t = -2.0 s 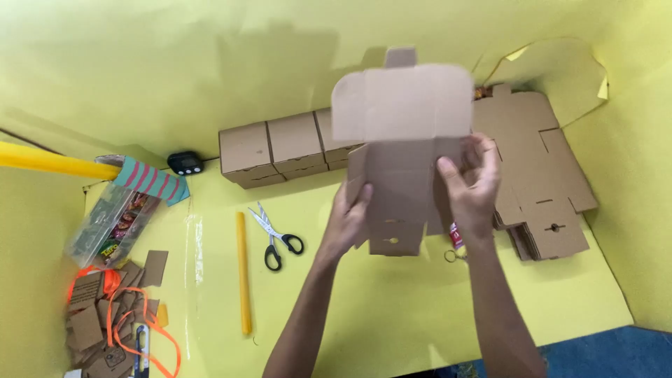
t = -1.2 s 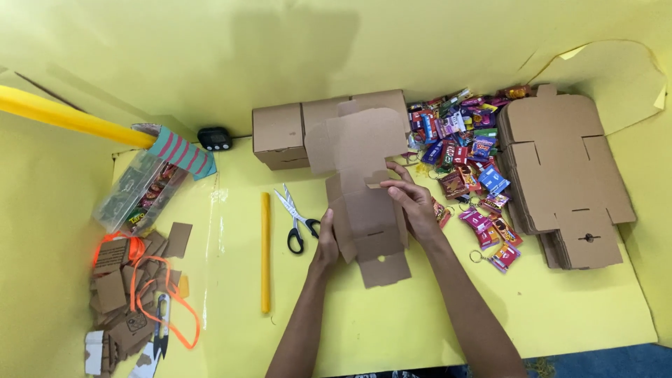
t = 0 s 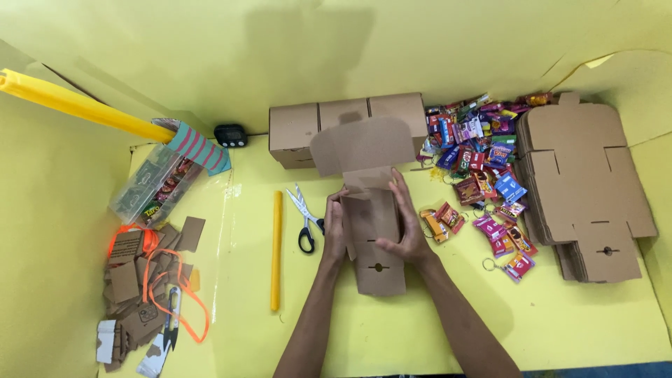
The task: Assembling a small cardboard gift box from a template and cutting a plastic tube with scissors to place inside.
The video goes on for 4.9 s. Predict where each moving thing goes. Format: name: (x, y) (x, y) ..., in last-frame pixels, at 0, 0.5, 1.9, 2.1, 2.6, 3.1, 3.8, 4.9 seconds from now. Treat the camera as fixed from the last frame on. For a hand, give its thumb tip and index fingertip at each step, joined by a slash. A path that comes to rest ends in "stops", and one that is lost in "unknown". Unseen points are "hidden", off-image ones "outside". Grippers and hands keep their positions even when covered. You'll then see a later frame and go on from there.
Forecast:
small cardboard gift box: (371, 210) (380, 203) (384, 175) (375, 185) (373, 191) (370, 190) (374, 193) (368, 186)
left hand: (335, 202)/(349, 192) (366, 234)/(353, 182) (376, 223)/(336, 186) (366, 205)/(341, 185) (363, 216)/(360, 192) (356, 202)/(342, 175) (375, 209)/(350, 177) (347, 182)/(332, 162)
right hand: (374, 246)/(389, 181) (397, 227)/(409, 172) (389, 208)/(406, 163) (393, 220)/(404, 176) (385, 220)/(394, 161) (381, 199)/(391, 168) (398, 188)/(392, 178) (386, 185)/(395, 157)

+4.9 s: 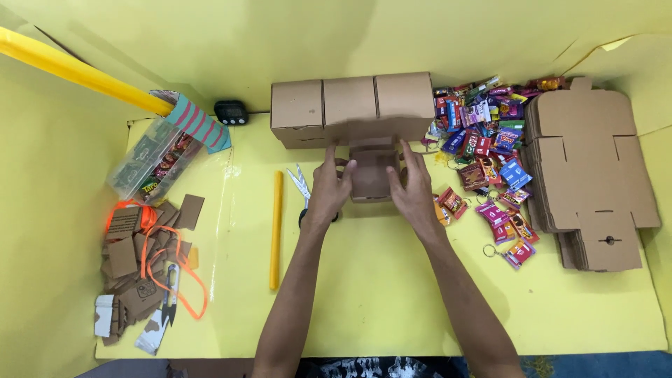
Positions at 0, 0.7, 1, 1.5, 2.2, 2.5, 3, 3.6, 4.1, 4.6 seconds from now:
short yellow plastic tube: (276, 230) (276, 230) (274, 229) (252, 224) (319, 195) (342, 194) (347, 201) (355, 206) (357, 225) (356, 225)
black-handled scissors: (308, 197) (308, 197) (306, 197) (307, 188) (402, 153) (417, 145) (410, 144) (389, 154) (399, 148) (395, 150)
left hand: (351, 162)/(336, 142) (278, 175)/(282, 169) (284, 191)/(271, 185) (270, 190)/(270, 184) (336, 170)/(350, 181) (361, 171)/(369, 171) (378, 185)/(378, 175) (379, 186)/(384, 188) (377, 187)/(382, 192) (370, 186)/(379, 189)
right hand: (391, 167)/(401, 139) (333, 204)/(331, 200) (304, 220)/(320, 205) (313, 209)/(311, 192) (387, 179)/(388, 155) (403, 170)/(402, 151) (399, 172)/(399, 145) (377, 182)/(386, 151) (382, 174)/(393, 151) (376, 181)/(388, 153)

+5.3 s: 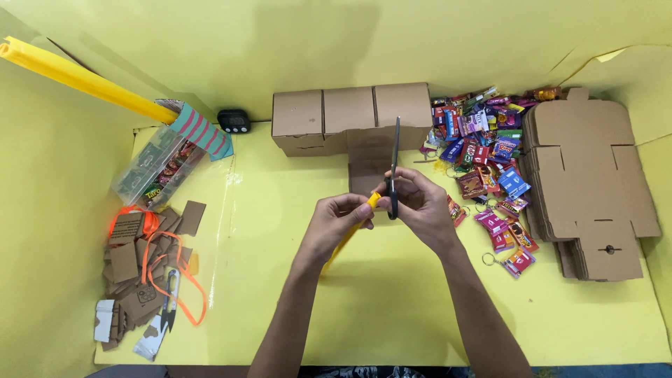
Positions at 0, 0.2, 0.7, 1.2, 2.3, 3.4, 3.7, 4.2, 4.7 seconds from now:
short yellow plastic tube: (348, 235) (335, 227) (328, 228) (330, 224) (332, 230) (329, 224) (337, 227) (338, 200) (321, 184)
left hand: (372, 207)/(372, 204) (370, 203)/(372, 201) (367, 196)/(375, 199) (365, 195)/(371, 205) (371, 201)/(378, 206) (373, 198)/(377, 200) (374, 193)/(379, 201) (294, 155)/(299, 159) (259, 175)/(260, 173)
right hand: (377, 204)/(384, 173) (378, 202)/(385, 174) (379, 190)/(387, 166) (379, 192)/(389, 167) (380, 202)/(389, 173) (380, 200)/(390, 174) (384, 194)/(393, 171) (383, 194)/(390, 170) (390, 194)/(399, 166)

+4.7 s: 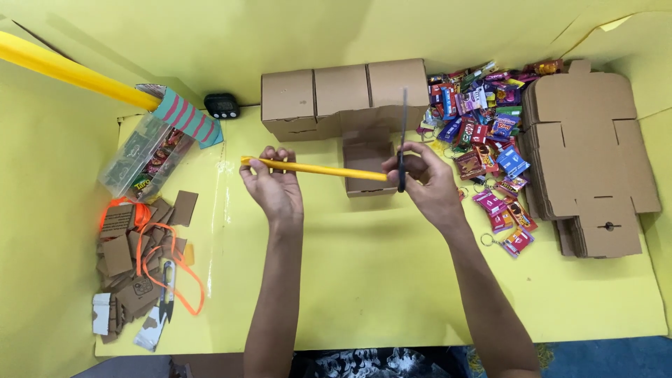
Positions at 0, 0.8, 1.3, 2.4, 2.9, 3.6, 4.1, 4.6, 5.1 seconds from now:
short yellow plastic tube: (315, 169) (329, 189) (340, 221) (345, 196) (349, 195) (349, 197) (327, 209) (318, 208) (320, 207)
black-handled scissors: (402, 147) (387, 142) (385, 142) (382, 151) (395, 148) (397, 148) (393, 147) (387, 191) (382, 194)
left hand: (250, 162)/(251, 160) (340, 168)/(348, 169) (355, 173)/(352, 160) (362, 172)/(366, 176) (363, 173)/(371, 178) (372, 176)/(379, 175) (376, 185)/(381, 185) (352, 167)/(360, 164) (361, 174)/(367, 177)
right hand: (386, 177)/(395, 147) (371, 174)/(380, 144) (366, 175)/(379, 144) (370, 178)/(379, 152) (373, 175)/(386, 148) (378, 178)/(389, 151) (376, 177)/(389, 149) (378, 221)/(384, 188) (377, 223)/(374, 194)

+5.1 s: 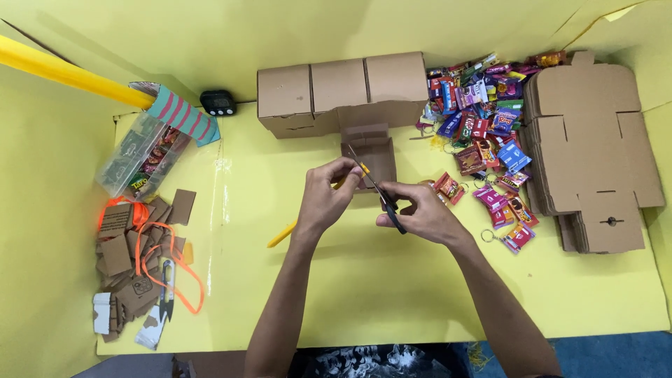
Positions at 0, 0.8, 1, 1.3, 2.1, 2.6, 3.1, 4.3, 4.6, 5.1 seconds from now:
short yellow plastic tube: (317, 206) (311, 204) (309, 206) (306, 215) (314, 212) (311, 200) (312, 199) (304, 198) stops
black-handled scissors: (380, 191) (376, 195) (374, 197) (377, 205) (387, 159) (383, 153) (391, 149) (368, 195) (368, 195) (368, 201)
left hand: (358, 171)/(365, 175) (357, 173)/(364, 175) (356, 175)/(362, 178) (354, 184)/(361, 187) (358, 179)/(361, 177) (363, 182)/(365, 182) (364, 180)/(368, 175) (351, 174)/(355, 173) (351, 174)/(357, 171) (351, 180)/(355, 178)
right hand: (375, 221)/(372, 192) (371, 214)/(370, 199) (370, 214)/(369, 202) (371, 221)/(368, 214) (369, 184)/(382, 162) (364, 181)/(375, 159) (368, 174)/(379, 155) (355, 216)/(357, 198) (356, 213)/(358, 198) (358, 218)/(362, 218)

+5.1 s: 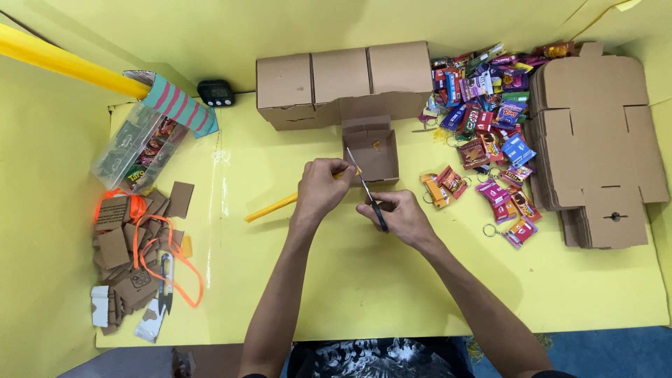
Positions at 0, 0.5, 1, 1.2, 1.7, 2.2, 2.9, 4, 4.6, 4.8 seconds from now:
black-handled scissors: (370, 194) (371, 194) (368, 189) (368, 189) (367, 191) (368, 196) (368, 192) (368, 195) (426, 150) (403, 136)
right hand: (359, 211)/(364, 211) (360, 211)/(365, 209) (357, 213)/(360, 195) (356, 212)/(359, 196) (355, 210)/(361, 206) (357, 211)/(365, 216) (356, 213)/(364, 201) (360, 210)/(367, 216) (402, 162)/(415, 152) (400, 147)/(405, 131)

